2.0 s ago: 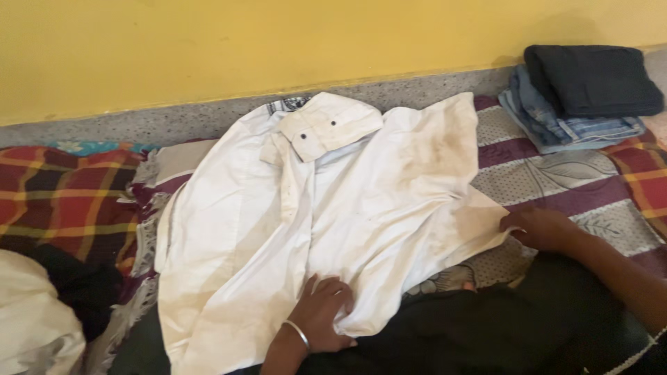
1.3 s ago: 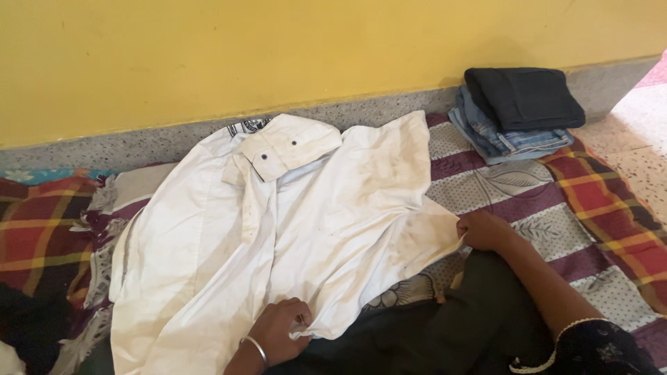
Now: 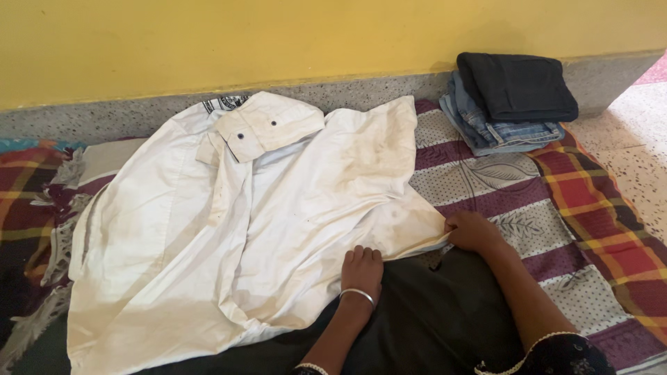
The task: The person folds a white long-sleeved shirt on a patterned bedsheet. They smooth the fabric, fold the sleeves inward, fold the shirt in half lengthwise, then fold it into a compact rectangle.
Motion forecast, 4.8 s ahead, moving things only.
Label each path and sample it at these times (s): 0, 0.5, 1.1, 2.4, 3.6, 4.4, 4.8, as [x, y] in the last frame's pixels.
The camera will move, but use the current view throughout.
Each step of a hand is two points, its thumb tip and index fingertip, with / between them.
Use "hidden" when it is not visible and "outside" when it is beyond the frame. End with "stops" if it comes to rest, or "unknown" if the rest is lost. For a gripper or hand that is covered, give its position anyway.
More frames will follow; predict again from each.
white long-sleeved shirt: [252, 224] [252, 224] [254, 227] [293, 232] [289, 232] [300, 236] [282, 236]
left hand: [375, 279]/[376, 264] [400, 283]/[397, 289] [352, 296]/[350, 271] [459, 325]/[447, 285] [430, 207]/[440, 210] [546, 337]/[544, 307] [411, 240]/[418, 225]
right hand: [455, 237]/[450, 234] [454, 239]/[450, 235] [448, 235]/[448, 233] [473, 213]/[462, 234] [431, 197]/[412, 206] [494, 186]/[496, 176] [449, 176]/[450, 182]

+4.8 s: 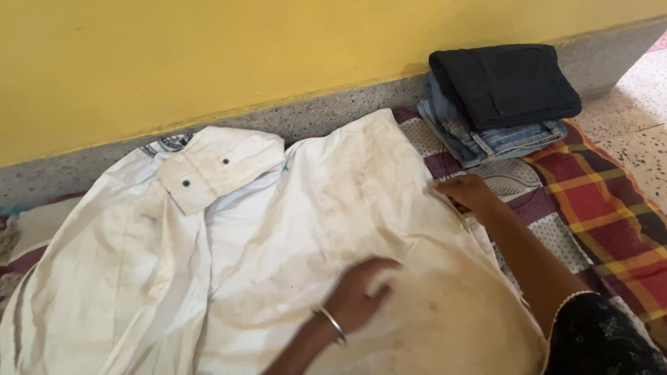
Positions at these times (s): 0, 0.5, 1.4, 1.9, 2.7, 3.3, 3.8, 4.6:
left hand: [390, 288]/[398, 267] [332, 243]/[326, 219] stops
right hand: [438, 187]/[441, 193] [378, 211]/[377, 211] [445, 195]/[450, 179] [403, 190]/[408, 188] [395, 200]/[405, 193] [391, 183]/[382, 189] [409, 181]/[396, 181] [461, 171]/[462, 166]

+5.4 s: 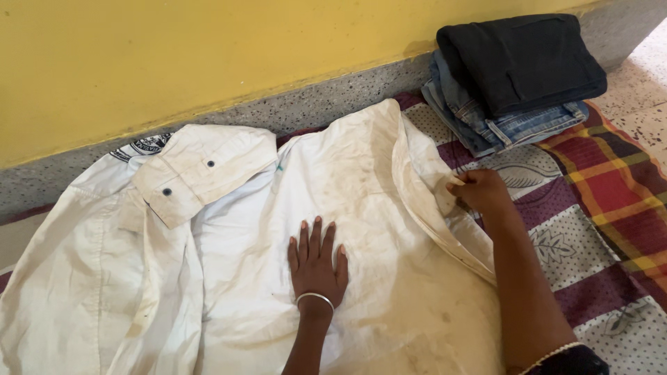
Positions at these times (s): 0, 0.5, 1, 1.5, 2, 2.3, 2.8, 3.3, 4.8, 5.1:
white long-sleeved shirt: [252, 283] [253, 283] [254, 284] [255, 283] [255, 283] [257, 285] [256, 282] [259, 284] [267, 300] [269, 295]
right hand: [448, 191]/[453, 189] [446, 208]/[455, 202] [469, 189]/[480, 184] [472, 185]/[476, 170] [466, 156]/[472, 154] [391, 212]/[408, 183] [474, 178]/[472, 173] [477, 186]/[471, 184] [556, 299]/[545, 287] [588, 329]/[576, 309]

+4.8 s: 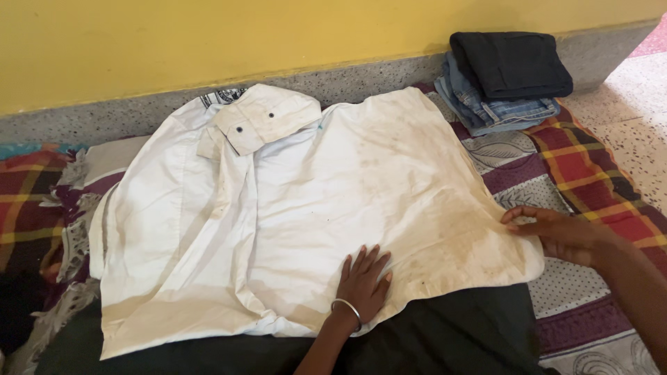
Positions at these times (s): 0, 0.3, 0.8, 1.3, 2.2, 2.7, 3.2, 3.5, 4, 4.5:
white long-sleeved shirt: [297, 224] [298, 220] [297, 220] [296, 218] [281, 201] [280, 189] [282, 183] [285, 183] [281, 190] [277, 181]
left hand: [388, 278]/[386, 255] [357, 268]/[362, 258] [320, 316]/[310, 313] [312, 316]/[313, 312] [215, 235]/[212, 208] [198, 156]/[198, 146] [300, 145]/[301, 140] [299, 139]/[295, 128] [286, 147]/[276, 141] [322, 141]/[312, 132]
right hand: [514, 230]/[508, 225] [536, 252]/[529, 241] [400, 252]/[386, 226] [398, 222]/[391, 178] [299, 146]/[298, 133] [380, 110]/[368, 106] [403, 103]/[404, 95] [418, 91]/[423, 86] [387, 119]/[389, 101] [363, 132]/[363, 115]

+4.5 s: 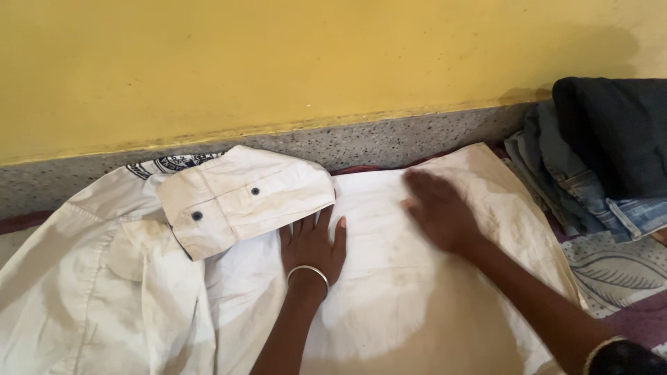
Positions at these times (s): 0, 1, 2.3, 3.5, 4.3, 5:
white long-sleeved shirt: [269, 318] [266, 367] outside outside [248, 373] outside
left hand: [343, 223]/[326, 200] [343, 300]/[326, 263] outside outside outside outside
right hand: [407, 206]/[407, 175] [431, 281]/[439, 240] [495, 326]/[525, 291] outside/[514, 328] [104, 242]/[143, 197] [57, 261]/[91, 218]

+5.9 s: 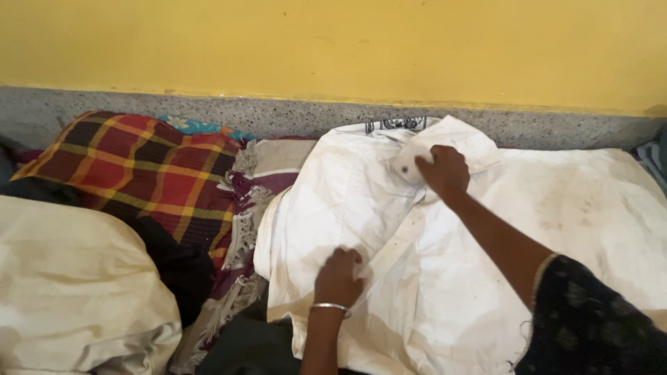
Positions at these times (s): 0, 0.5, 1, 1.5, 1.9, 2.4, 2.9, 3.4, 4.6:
white long-sleeved shirt: [453, 260] [469, 271] [459, 270] [464, 263] [455, 270] [465, 249] [477, 240] [475, 228] [472, 232]
left hand: [364, 278]/[360, 262] [348, 264]/[340, 263] [339, 238]/[336, 246] [360, 252]/[344, 238] [353, 273]/[343, 263] [387, 235]/[372, 237] [379, 228]/[365, 245] [364, 220]/[365, 222] [332, 216]/[339, 218]
right hand: [417, 158]/[430, 161] [486, 110]/[479, 116] [423, 135]/[423, 155] [366, 341]/[353, 332] [423, 226]/[407, 203] [415, 267]/[410, 254] [437, 268]/[429, 255] [446, 258]/[448, 253] [418, 262]/[426, 255]

